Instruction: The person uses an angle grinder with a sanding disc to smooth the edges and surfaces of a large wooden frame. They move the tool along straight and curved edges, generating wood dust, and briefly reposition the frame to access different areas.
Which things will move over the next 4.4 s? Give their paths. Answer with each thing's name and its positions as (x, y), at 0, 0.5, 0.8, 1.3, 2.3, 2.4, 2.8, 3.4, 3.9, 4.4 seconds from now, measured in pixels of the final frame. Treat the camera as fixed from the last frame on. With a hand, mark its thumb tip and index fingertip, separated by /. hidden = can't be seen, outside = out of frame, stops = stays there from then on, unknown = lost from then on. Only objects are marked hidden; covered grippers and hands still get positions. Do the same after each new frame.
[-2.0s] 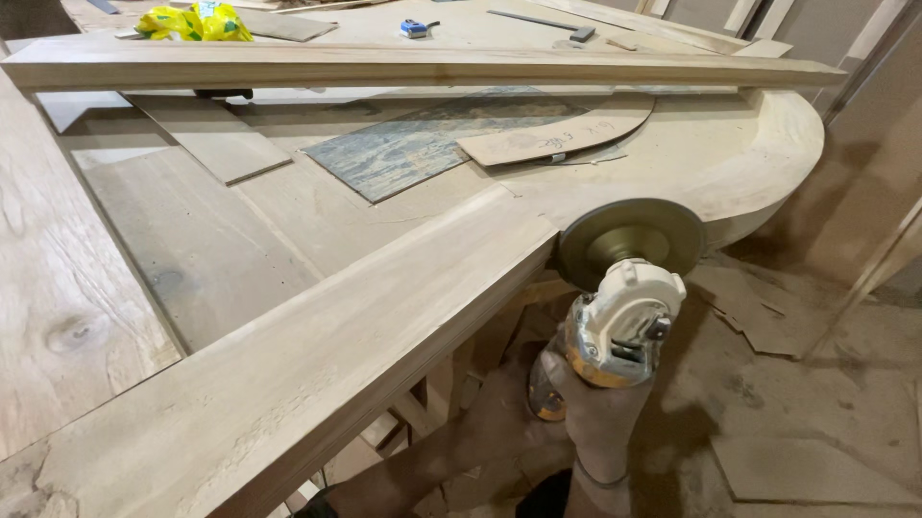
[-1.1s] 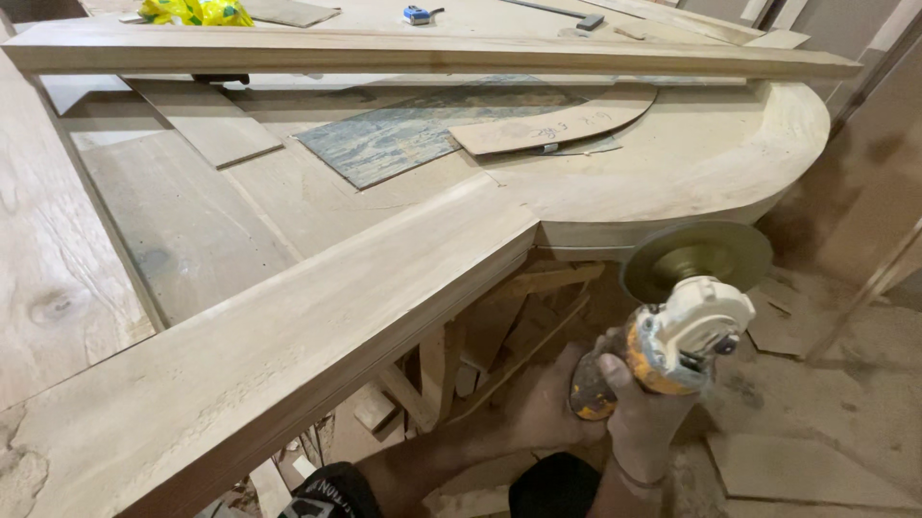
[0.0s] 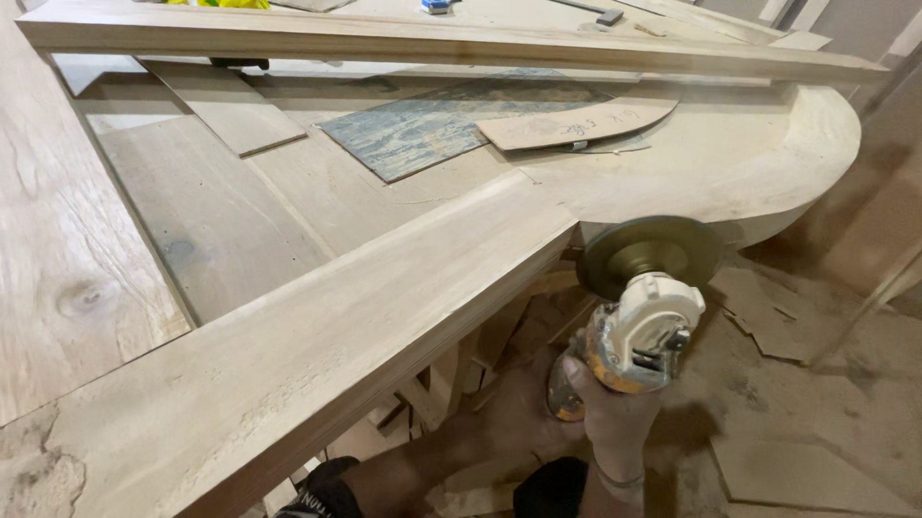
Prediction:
angle grinder with sanding disc: (631, 338) (839, 418) outside outside outside hidden hidden outside outside outside
left hand: (593, 428)/(574, 351) (772, 488)/(766, 396) outside unknown
right hand: (571, 357)/(610, 323) (783, 415)/(817, 390) outside outside outside outside unknown

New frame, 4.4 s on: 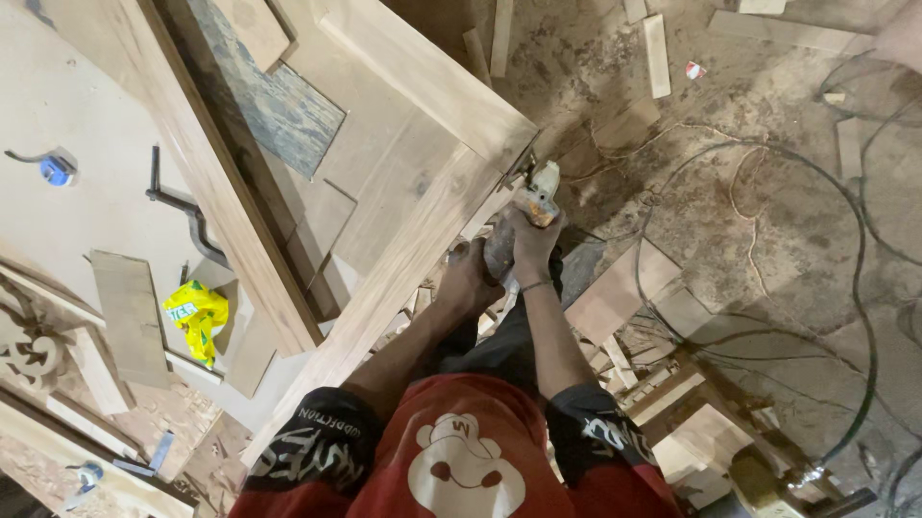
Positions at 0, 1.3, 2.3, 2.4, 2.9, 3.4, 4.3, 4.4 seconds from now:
angle grinder with sanding disc: (523, 216) (499, 248) (506, 249) (509, 246) (498, 250) (508, 234) (516, 220) (508, 227)
left hand: (497, 287)/(486, 244) (481, 326)/(463, 269) (493, 320)/(468, 275) (493, 317)/(466, 271) (475, 322)/(460, 268) (481, 311)/(466, 261) (491, 292)/(478, 248) (483, 298)/(471, 258)
right hand: (509, 209)/(543, 198) (491, 243)/(518, 229) (500, 247)/(522, 232) (499, 244)/(526, 229) (492, 248)/(517, 236) (497, 238)/(536, 218) (505, 216)/(536, 204) (496, 220)/(524, 207)

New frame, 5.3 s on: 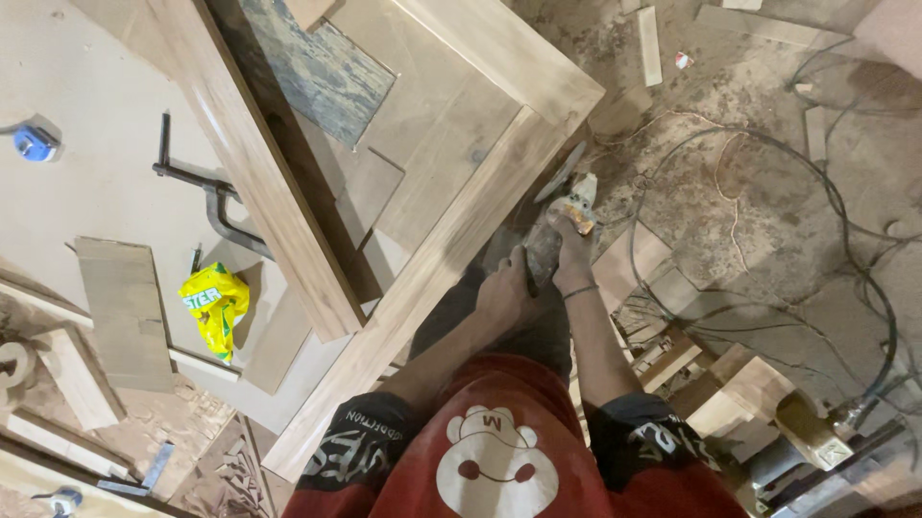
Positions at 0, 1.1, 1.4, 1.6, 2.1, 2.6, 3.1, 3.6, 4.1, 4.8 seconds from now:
angle grinder with sanding disc: (560, 220) (576, 198) (574, 193) (589, 177) (568, 196) (558, 215) (540, 231) (561, 212) (556, 207) (578, 186)
left hand: (543, 291)/(516, 247) (554, 274)/(530, 225) (551, 268)/(528, 222) (565, 253)/(540, 202) (540, 270)/(522, 225) (538, 286)/(519, 242) (527, 301)/(501, 258) (538, 289)/(513, 236) (534, 282)/(512, 237) (554, 262)/(531, 214)
right hand: (551, 217)/(554, 212) (567, 199)/(577, 187) (565, 194)/(571, 186) (578, 170)/(585, 163) (556, 195)/(574, 185) (545, 206)/(560, 195) (530, 228)/(550, 213) (551, 209)/(565, 196) (544, 204)/(554, 194) (565, 184)/(579, 173)

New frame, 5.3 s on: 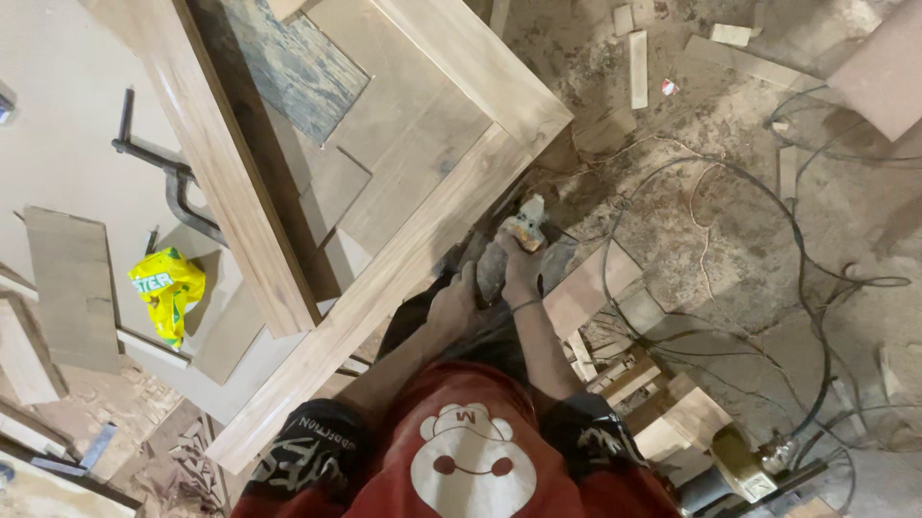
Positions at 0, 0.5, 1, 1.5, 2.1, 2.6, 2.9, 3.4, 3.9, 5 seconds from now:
angle grinder with sanding disc: (513, 240) (550, 200) (521, 229) (534, 211) (492, 247) (546, 195) (519, 224) (512, 260) (535, 257) (522, 229)
left hand: (494, 308)/(467, 259) (519, 274)/(504, 219) (497, 302)/(478, 252) (505, 283)/(493, 226) (473, 317)/(457, 268) (515, 271)/(502, 211) (488, 293)/(477, 246) (497, 328)/(469, 282) (503, 337)/(488, 273) (495, 307)/(481, 246)
right hand: (503, 232)/(526, 223) (539, 198)/(554, 188) (509, 230)/(533, 217) (524, 208)/(545, 197) (477, 245)/(507, 230) (533, 194)/(548, 184) (506, 222)/(538, 206) (508, 255)/(513, 250) (532, 251)/(532, 246) (512, 226)/(522, 216)

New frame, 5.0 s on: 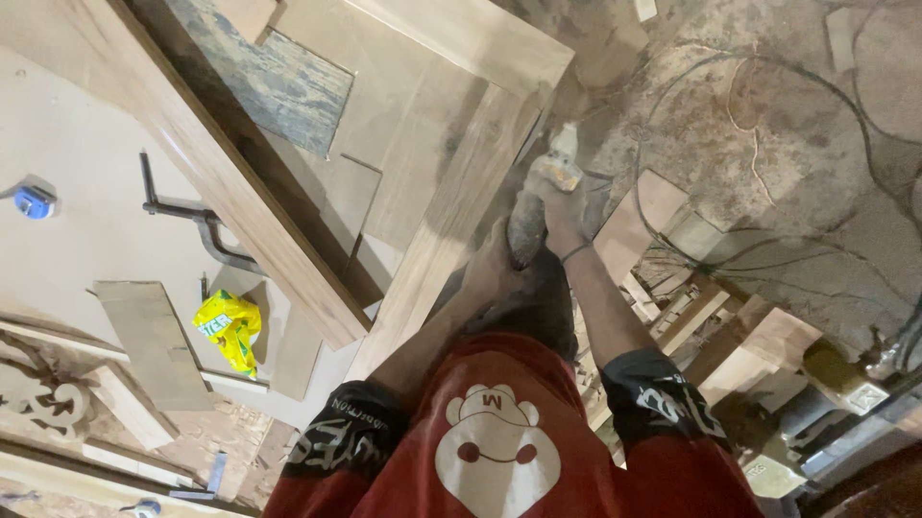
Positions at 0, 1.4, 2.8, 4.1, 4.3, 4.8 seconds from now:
angle grinder with sanding disc: (545, 183) (570, 132) (577, 146) (534, 195) (546, 178) (549, 160)
left hand: (536, 270)/(507, 211) (550, 222)/(522, 167) (565, 238)/(529, 182) (532, 278)/(498, 226) (538, 261)/(508, 209) (545, 239)/(512, 189)
right hand: (534, 182)/(541, 169) (558, 133)/(581, 116) (566, 144)/(566, 137) (522, 189)/(529, 178) (537, 176)/(549, 164) (534, 160)/(556, 146)

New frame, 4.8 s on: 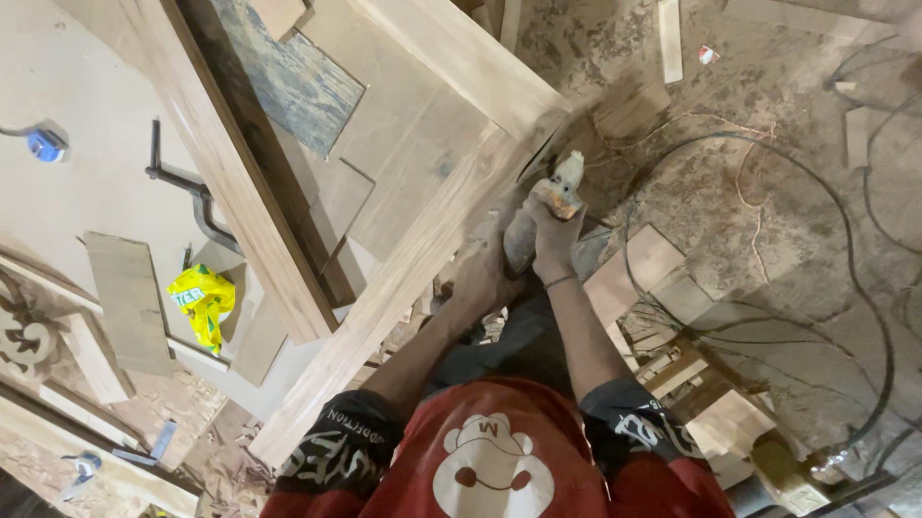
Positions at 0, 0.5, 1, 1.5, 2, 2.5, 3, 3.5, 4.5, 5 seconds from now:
angle grinder with sanding disc: (545, 203) (490, 269) (545, 193) (539, 196) (492, 255) (429, 327) (549, 191) (463, 289) (476, 275) (434, 323)
left hand: (525, 279)/(502, 224) (476, 339)/(456, 310) (523, 273)/(500, 226) (525, 269)/(498, 224) (468, 328)/(451, 278) (424, 394)/(403, 359) (520, 269)/(505, 223) (441, 364)/(426, 323) (459, 347)/(438, 311) (412, 393)/(397, 349)
right hand: (532, 200)/(556, 191) (478, 266)/(503, 255) (534, 194)/(561, 183) (525, 194)/(556, 184) (479, 252)/(507, 241) (421, 321)/(450, 306) (535, 185)/(555, 175) (451, 287)/(478, 273) (470, 265)/(493, 251) (426, 317)/(453, 305)

